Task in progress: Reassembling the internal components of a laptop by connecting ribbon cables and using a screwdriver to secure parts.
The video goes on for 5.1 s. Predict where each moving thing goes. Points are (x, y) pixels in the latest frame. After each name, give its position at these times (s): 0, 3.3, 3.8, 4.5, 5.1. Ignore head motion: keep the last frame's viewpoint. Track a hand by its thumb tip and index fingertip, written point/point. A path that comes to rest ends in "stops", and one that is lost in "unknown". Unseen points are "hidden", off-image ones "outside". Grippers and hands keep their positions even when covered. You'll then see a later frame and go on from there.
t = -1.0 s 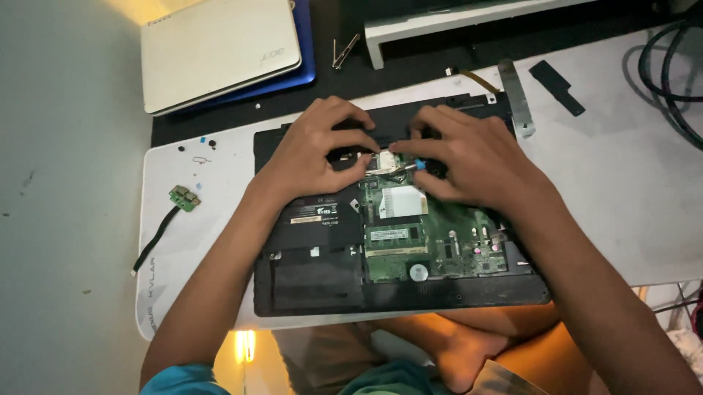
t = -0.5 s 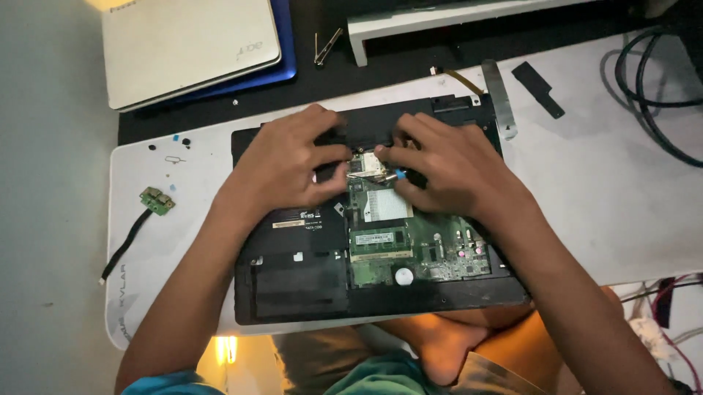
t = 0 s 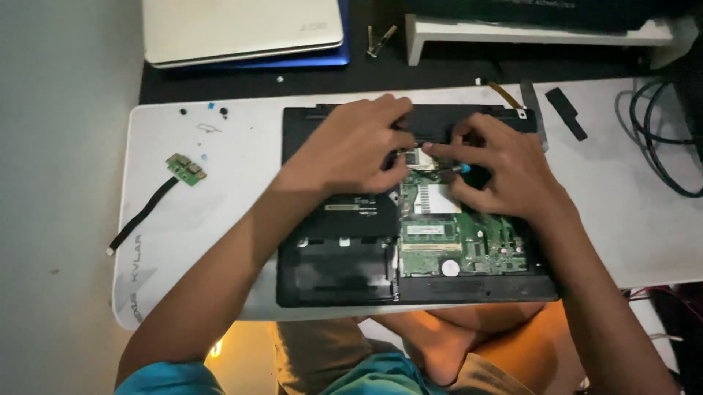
blue and black screwdriver: (472, 170) (588, 84) (603, 91) (420, 65) (465, 72)
flat black plastic cover: (566, 112) (590, 93) (579, 110) (348, 46) (369, 58)
right hand: (456, 183)/(432, 151) (578, 91)/(600, 69) (572, 113)/(600, 92) (400, 93)/(402, 76) (440, 89)/(429, 62)

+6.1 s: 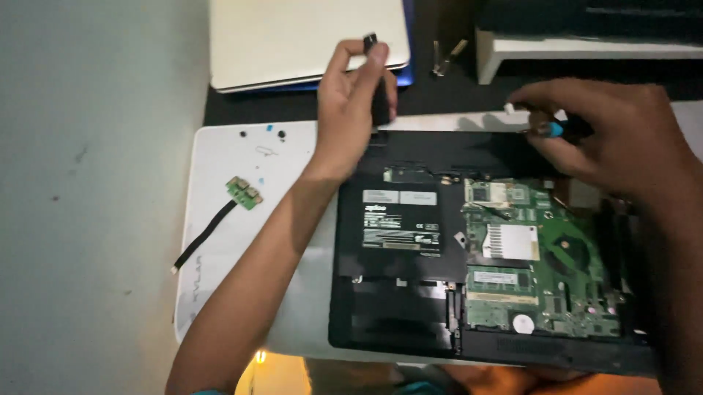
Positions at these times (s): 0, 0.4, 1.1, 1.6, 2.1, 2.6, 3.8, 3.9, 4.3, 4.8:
blue and black screwdriver: (565, 129) (559, 116) (584, 102) (481, 143) (491, 158) (463, 205) (442, 202) (447, 200) (438, 195) (437, 175)
flat black plastic cover: (379, 88) (318, 144) (255, 201) (269, 174) stops
yellow ribbon cable: (535, 112) (522, 110) (543, 88) (423, 152) (425, 155) (419, 160) (410, 182) (412, 183) (406, 185) (409, 189)
left hand: (379, 53)/(386, 54) (296, 119)/(296, 132) (302, 174)/(314, 156) (404, 161)/(410, 155) (419, 148)/(420, 144) (410, 140)/(411, 143) (396, 184)/(396, 177) (396, 183)/(395, 176) (391, 185)/(392, 180) (392, 188)/(395, 177)
right hand: (543, 138)/(521, 92) (520, 122)/(516, 103) (562, 125)/(525, 87) (435, 160)/(431, 140) (447, 174)/(442, 143) (449, 200)/(419, 181) (453, 200)/(421, 178) (450, 203)/(424, 180) (446, 197)/(425, 174) (428, 191)/(421, 156)

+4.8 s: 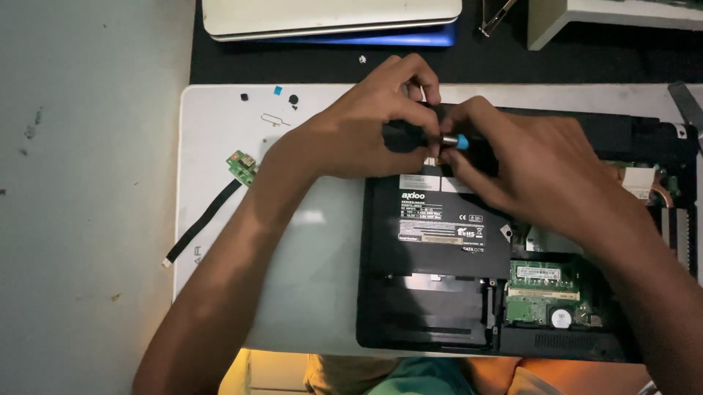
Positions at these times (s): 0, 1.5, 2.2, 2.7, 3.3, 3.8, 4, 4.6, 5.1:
blue and black screwdriver: (472, 146) (521, 167) (517, 170) (510, 160) (531, 154) (539, 153) (538, 157) (542, 170) (544, 85)
yellow ribbon cable: (442, 160) (461, 159) (458, 165) (455, 158) (461, 159) (459, 160) (457, 164) (453, 168) (458, 156)
left hand: (422, 158)/(429, 147) (428, 150)/(430, 161) (424, 142)/(433, 159) (433, 143)/(429, 157) (442, 142)/(431, 157) (447, 169)/(462, 151) (444, 172)/(461, 157) (436, 182)/(467, 165) (457, 164)/(441, 152)
right hand: (459, 163)/(457, 123) (508, 186)/(488, 158) (501, 193)/(490, 170) (495, 178)/(484, 153) (517, 178)/(506, 157) (517, 184)/(508, 161) (515, 184)/(507, 163) (534, 197)/(502, 168) (549, 106)/(541, 58)

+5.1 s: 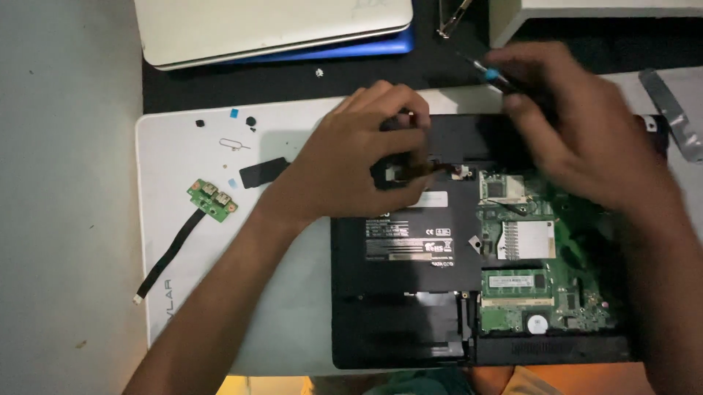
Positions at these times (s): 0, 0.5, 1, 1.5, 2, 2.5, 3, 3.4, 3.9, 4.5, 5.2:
black opened laptop: (497, 239) (523, 257) (519, 242) (512, 218) stops
blue and black screwdriver: (507, 86) (475, 99) (554, 58) (578, 140) (557, 150) (633, 115) (533, 179) (533, 174) (527, 185) (553, 152) (581, 125)
yellow ribbon cable: (426, 169) (429, 212) (420, 171) (444, 143) (439, 148) (435, 151) (436, 160) (450, 156) (451, 160) (428, 158) (419, 165)
left hand: (426, 177)/(408, 167) (429, 220)/(411, 211) (424, 176)/(408, 165) (440, 163)/(442, 127) (435, 127)/(435, 118) (423, 155)/(414, 147) (421, 166)/(415, 158) (429, 157)/(425, 150) (430, 165)/(427, 159) (441, 166)/(445, 156) (440, 168)/(431, 170)
right hand: (515, 107)/(501, 59) (464, 113)/(458, 64) (520, 92)/(515, 23) (532, 145)/(533, 142) (509, 159)/(511, 153) (579, 116)/(584, 107) (493, 182)/(478, 156) (489, 176)/(484, 160) (486, 179)/(482, 157) (518, 167)/(506, 130) (544, 141)/(553, 123)

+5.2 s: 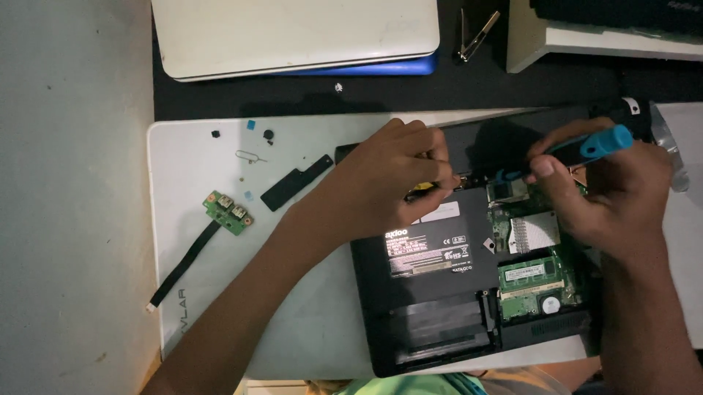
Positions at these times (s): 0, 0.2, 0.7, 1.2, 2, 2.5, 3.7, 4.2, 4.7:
blue and black screwdriver: (569, 155) (554, 160) (546, 166) (543, 170) (484, 177) (462, 182) (456, 158) (460, 158) (573, 141)
yellow ribbon cable: (426, 187) (424, 186) (424, 187) (428, 183) (452, 227) (425, 222) (426, 232) (425, 229) (453, 220)
left hand: (446, 189)/(439, 192) (443, 190)/(435, 194) (442, 188)/(439, 191) (440, 186)/(434, 189) (423, 178)/(415, 167) (415, 183)/(413, 170) (402, 190)/(395, 183) (399, 191)/(411, 175) (406, 174)/(408, 184)
right hand: (535, 166)/(545, 150) (524, 174)/(534, 155) (517, 177)/(530, 163) (509, 184)/(522, 178) (469, 198)/(443, 161) (457, 194)/(443, 163) (441, 181)/(438, 143) (445, 177)/(438, 146) (526, 117)/(547, 82)

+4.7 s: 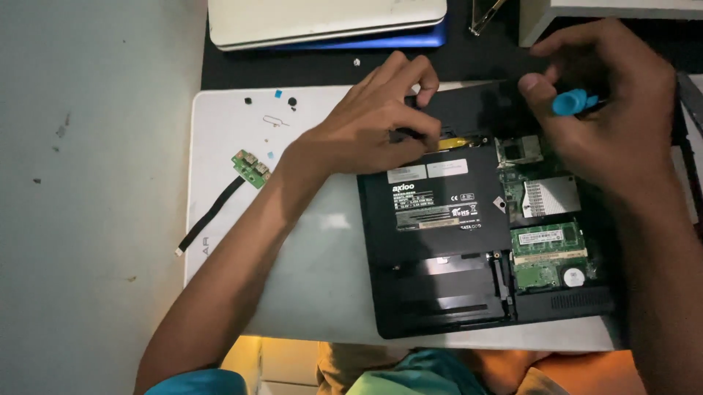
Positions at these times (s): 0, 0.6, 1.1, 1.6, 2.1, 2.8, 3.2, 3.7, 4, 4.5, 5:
blue and black screwdriver: (579, 102) (575, 50) (512, 129) (539, 90) (563, 118) (501, 132) (496, 134) (501, 154) (527, 151) (618, 7) (594, 33)
flat black plastic cover: (313, 138) (313, 138) (313, 138) (299, 139) (454, 99) (436, 126) (431, 134) (436, 139) (458, 142) (433, 111) (433, 111)
yellow ribbon cable: (453, 143) (450, 147) (437, 145) (433, 146) (433, 146) (433, 146) hidden hidden hidden hidden hidden
left hand: (420, 146)/(421, 151) (417, 144)/(418, 149) (372, 89)/(372, 89) (300, 142)/(302, 122) (445, 105)/(440, 68) (447, 137)/(445, 129) (413, 131)/(416, 128) (412, 148)/(406, 150) (438, 164)/(422, 155) (294, 14)/(290, 17) (268, 95)/(280, 85)
right hand: (531, 87)/(545, 49) (555, 82)/(571, 31) (500, 152)/(482, 130) (522, 109)/(513, 80) (497, 126)/(500, 86) (493, 148)/(472, 124) (496, 152)/(472, 128) (517, 161)/(475, 143) (519, 163)/(491, 145) (590, 20)/outside (542, 51)/(551, 33)

